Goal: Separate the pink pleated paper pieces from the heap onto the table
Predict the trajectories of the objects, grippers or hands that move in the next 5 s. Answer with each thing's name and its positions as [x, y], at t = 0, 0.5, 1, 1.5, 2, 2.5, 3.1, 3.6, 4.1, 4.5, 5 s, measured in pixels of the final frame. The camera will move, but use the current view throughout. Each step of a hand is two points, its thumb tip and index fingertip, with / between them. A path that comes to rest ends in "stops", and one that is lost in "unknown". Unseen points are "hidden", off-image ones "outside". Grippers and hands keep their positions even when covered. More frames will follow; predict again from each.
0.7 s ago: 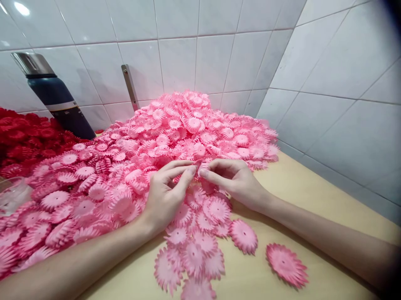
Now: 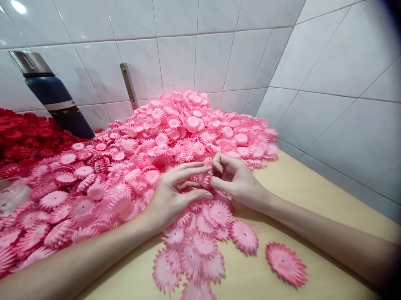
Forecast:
small stack of pink pleated paper pieces: [206, 179] [196, 171] [190, 171] [203, 172] [193, 167] [198, 168] [201, 169] [198, 172] [198, 170] [196, 171] [196, 168]
pink pleated paper piece: hidden hidden [203, 172] [205, 173] [204, 185] [204, 185] hidden hidden hidden hidden hidden
left hand: [213, 194]/[214, 169] [196, 168]/[190, 164] [188, 163]/[181, 162] [193, 176]/[195, 171] [201, 172]/[191, 156] [204, 179]/[199, 155] [203, 174]/[200, 165] [196, 171]/[195, 170] [201, 174]/[197, 169] [192, 175]/[198, 171] [196, 175]/[204, 171]
right hand: [207, 183]/[223, 176] [201, 172]/[219, 172] [205, 168]/[222, 169] [210, 164]/[222, 166] [202, 166]/[206, 167] [203, 170]/[200, 176] [203, 173]/[202, 178] [205, 171]/[205, 176] [200, 173]/[200, 173] [199, 173]/[201, 173] [201, 172]/[212, 166]

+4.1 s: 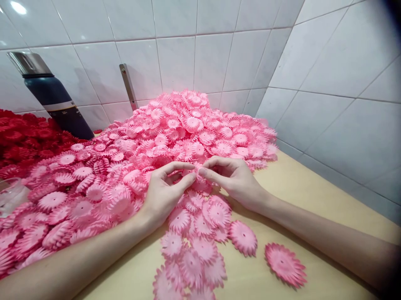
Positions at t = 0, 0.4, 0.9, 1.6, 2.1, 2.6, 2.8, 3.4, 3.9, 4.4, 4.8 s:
left hand: [199, 175]/[196, 169] [191, 175]/[197, 172] [195, 176]/[203, 172] [199, 175]/[201, 176] [199, 177]/[202, 177] [200, 179]/[202, 178] [201, 179]/[203, 179] [202, 180]/[203, 178] [202, 180]/[204, 179] [192, 173]/[194, 176] [190, 169]/[192, 172]
right hand: [199, 173]/[199, 174] [198, 173]/[200, 174] [200, 173]/[211, 167] [196, 188]/[204, 172] [202, 173]/[207, 166] [203, 173]/[208, 167] [202, 174]/[208, 167] [202, 178]/[208, 168] [202, 177]/[208, 167] [201, 183]/[208, 171] [205, 178]/[200, 175]

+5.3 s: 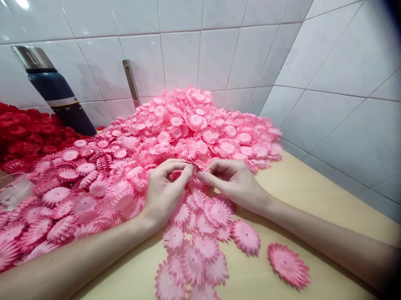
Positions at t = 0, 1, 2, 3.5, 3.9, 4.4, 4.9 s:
small stack of pink pleated paper pieces: [196, 172] [197, 173] [189, 170] [199, 172] [186, 169] [190, 171] [196, 171]
left hand: [195, 168]/[197, 171] [192, 163]/[191, 174] [184, 162]/[188, 162] [196, 167]/[197, 162] [185, 160]/[182, 163] [188, 161]/[187, 164] [194, 166]/[193, 164]
right hand: [198, 177]/[207, 183] [211, 183]/[228, 187] [205, 176]/[192, 168] [206, 172]/[208, 179] [207, 176]/[215, 182] [211, 170]/[218, 177] [201, 169]/[209, 171]

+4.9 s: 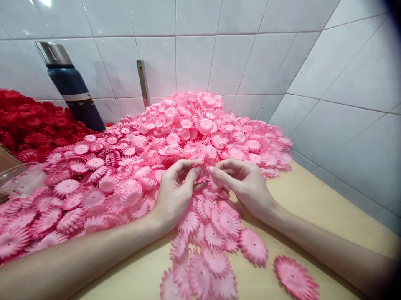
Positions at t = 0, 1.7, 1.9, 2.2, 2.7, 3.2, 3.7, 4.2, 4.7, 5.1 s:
small stack of pink pleated paper pieces: [204, 173] [176, 170] [189, 168] [199, 172] [208, 172] [209, 174] [207, 172] [205, 175] [205, 172] [205, 170]
left hand: [203, 168]/[202, 167] [178, 164]/[182, 168] [183, 162]/[184, 161] [196, 166]/[193, 164] [207, 173]/[207, 171] [211, 175]/[207, 172] [208, 174]/[205, 172] [202, 173]/[197, 174] [198, 170]/[186, 173] [201, 171]/[187, 174]
right hand: [210, 172]/[217, 174] [207, 184]/[224, 195] [214, 173]/[222, 178] [207, 186]/[210, 177] [207, 183]/[208, 180] [212, 178]/[227, 178] [209, 182]/[216, 178] [210, 184]/[222, 177] [212, 176]/[217, 174] [215, 177]/[212, 177]

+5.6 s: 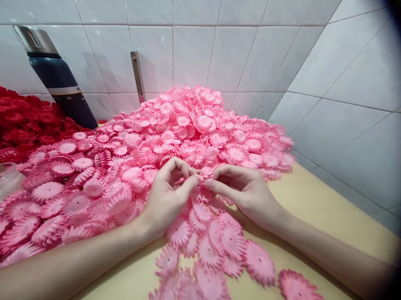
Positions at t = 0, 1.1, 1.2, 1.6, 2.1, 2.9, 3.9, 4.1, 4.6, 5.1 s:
small stack of pink pleated paper pieces: [206, 175] [210, 175] [210, 175] [210, 180] [223, 173] [208, 174] [204, 180] stops
pink pleated paper piece: hidden [192, 175] [190, 173] [196, 201] [196, 201] [196, 201] hidden hidden hidden hidden
left hand: [202, 176]/[189, 179] [189, 166]/[174, 175] [189, 167]/[176, 173] [206, 174]/[198, 173] [179, 161]/[180, 167] [210, 179]/[203, 177] [205, 174]/[207, 180] [204, 172]/[206, 180] [204, 175]/[204, 179] [203, 175]/[207, 177]
right hand: [205, 188]/[209, 183] [218, 175]/[223, 181] [216, 175]/[221, 181] [210, 182]/[216, 186] [222, 169]/[226, 179] [211, 183]/[206, 183] [209, 179]/[206, 190] [209, 180]/[207, 188] [207, 183]/[204, 190] [209, 182]/[208, 190]

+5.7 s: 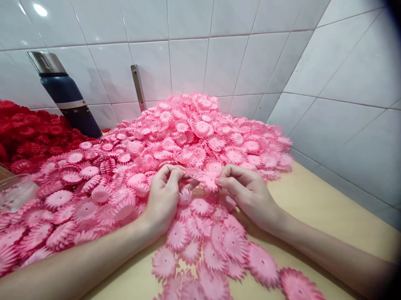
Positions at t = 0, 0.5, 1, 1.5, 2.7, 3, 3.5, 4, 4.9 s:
small stack of pink pleated paper pieces: [209, 179] [205, 178] [218, 174] [208, 177] [208, 177] [207, 180] [204, 179] [203, 179] [209, 177]
left hand: [183, 167]/[183, 174] [206, 179]/[196, 179] [179, 163]/[175, 172] [206, 179]/[204, 182] [210, 181]/[205, 185] [205, 178]/[206, 189] [190, 168]/[191, 177] [203, 177]/[200, 180] [206, 181]/[197, 174]
right hand: [216, 177]/[227, 188] [211, 185]/[213, 190] [220, 170]/[227, 182] [215, 178]/[210, 187] [210, 185]/[206, 185] [208, 185]/[204, 186] [212, 180]/[212, 187] [210, 184]/[212, 189] [215, 186]/[222, 191]

